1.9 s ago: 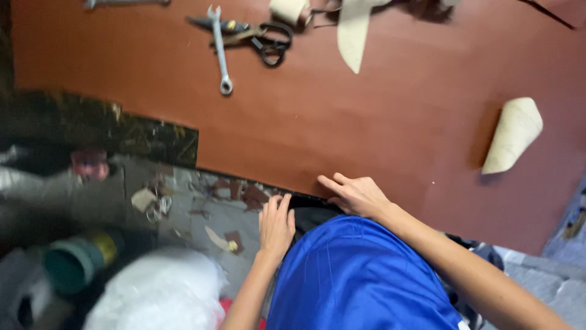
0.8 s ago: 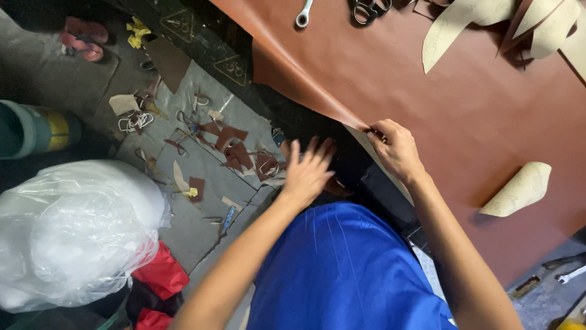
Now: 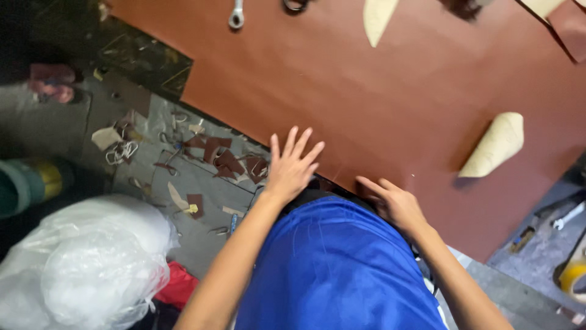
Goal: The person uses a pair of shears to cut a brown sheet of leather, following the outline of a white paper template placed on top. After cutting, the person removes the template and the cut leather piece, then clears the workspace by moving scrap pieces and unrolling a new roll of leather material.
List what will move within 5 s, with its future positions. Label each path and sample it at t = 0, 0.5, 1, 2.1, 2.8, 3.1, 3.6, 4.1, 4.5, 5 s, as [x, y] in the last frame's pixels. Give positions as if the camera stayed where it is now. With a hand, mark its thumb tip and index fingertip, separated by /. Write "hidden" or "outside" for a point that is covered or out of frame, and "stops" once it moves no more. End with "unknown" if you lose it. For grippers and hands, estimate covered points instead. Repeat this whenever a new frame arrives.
rounded leather piece, brown with beige back: [494, 145] [494, 145] [494, 145] [375, 117] [393, 146] [409, 131] stops
rounded leather piece, brown with beige back: [570, 29] [570, 29] [570, 29] [570, 29] [570, 29] [570, 29] [548, 66] outside [390, 126] [380, 127]
left hand: [313, 164]/[319, 141] [265, 171]/[269, 153] [296, 155]/[292, 129] [369, 128]/[376, 117] [377, 152]/[391, 128] [335, 128]/[343, 109] [331, 139]/[334, 116] [360, 114]/[348, 86] [373, 115]/[359, 91] [369, 120]/[367, 115]
right hand: [376, 200]/[363, 176] [495, 242]/[515, 236] [500, 209]/[527, 202] [410, 160]/[426, 142] [413, 176]/[408, 167] [450, 164]/[441, 159] [553, 75]/[567, 87] [563, 139]/[583, 125] [379, 152]/[401, 129] [407, 141]/[438, 127]

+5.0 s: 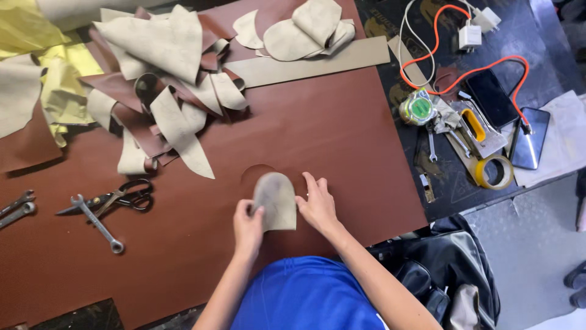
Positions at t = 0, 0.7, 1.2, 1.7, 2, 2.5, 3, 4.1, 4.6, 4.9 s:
green and silver tape measure: [418, 108] [418, 108] [432, 104] [410, 96] stops
newspaper template strip: [447, 117] [447, 117] [447, 117] [447, 117] [465, 117] [452, 121] [489, 104] [524, 96] [533, 92] [543, 92]
left hand: [261, 207]/[259, 205] [267, 212]/[243, 193] [265, 213]/[243, 194] [268, 215]/[246, 195] [268, 214]/[246, 196] [268, 215]/[248, 195] [267, 215]/[247, 196] [264, 212]/[247, 194] [264, 212]/[247, 193] [257, 207]/[241, 192]
right hand: [294, 199]/[304, 173] [300, 186]/[303, 178] [408, 114]/[448, 103] [469, 122]/[486, 108] [461, 123]/[470, 112] [459, 121]/[466, 118] [496, 107]/[501, 108] [536, 99]/[543, 100] [550, 99]/[555, 99] [549, 102]/[554, 101]

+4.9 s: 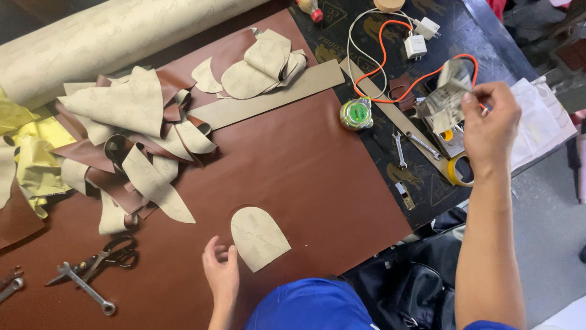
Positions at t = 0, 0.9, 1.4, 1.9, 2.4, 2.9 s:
newspaper template strip: [445, 96] [269, 227] [267, 211] [275, 206] [241, 245] [216, 269]
left hand: [234, 247]/[217, 236] [267, 242]/[272, 231] [254, 265]/[256, 259] [227, 266]/[234, 268] [173, 290]/[179, 288] [142, 301]/[129, 297]
right hand: [464, 98]/[468, 97] [287, 213]/[274, 191] [305, 154]/[305, 143] [332, 148]/[331, 140] [292, 208]/[289, 200] [282, 236]/[283, 226]

